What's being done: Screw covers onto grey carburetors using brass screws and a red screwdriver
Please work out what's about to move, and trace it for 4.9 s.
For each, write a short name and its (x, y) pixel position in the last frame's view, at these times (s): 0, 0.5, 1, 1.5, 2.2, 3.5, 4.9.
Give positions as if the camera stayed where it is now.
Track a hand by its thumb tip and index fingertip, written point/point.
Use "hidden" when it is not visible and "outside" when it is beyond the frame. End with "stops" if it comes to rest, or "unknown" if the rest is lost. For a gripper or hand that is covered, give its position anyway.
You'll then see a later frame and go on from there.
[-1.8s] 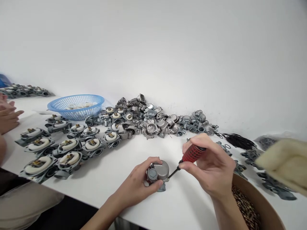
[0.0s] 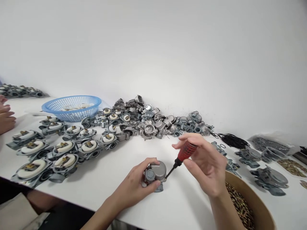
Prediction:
red-handled screwdriver: (183, 154) (183, 154) (184, 156) (190, 150) (171, 170) stops
grey carburetor with round cover: (155, 174) (155, 174) (156, 174) (155, 174) (149, 173) stops
grey carburetor with round cover: (270, 180) (270, 180) (270, 180) (270, 180) (270, 180) hidden (222, 160)
left hand: (156, 181)/(159, 166) (156, 181)/(159, 166) (156, 182)/(159, 166) (156, 182)/(159, 166) (148, 177)/(152, 164) stops
right hand: (184, 158)/(190, 140) (183, 159)/(188, 140) (178, 162)/(189, 142) (188, 151)/(203, 131) (187, 140)/(183, 138) unknown

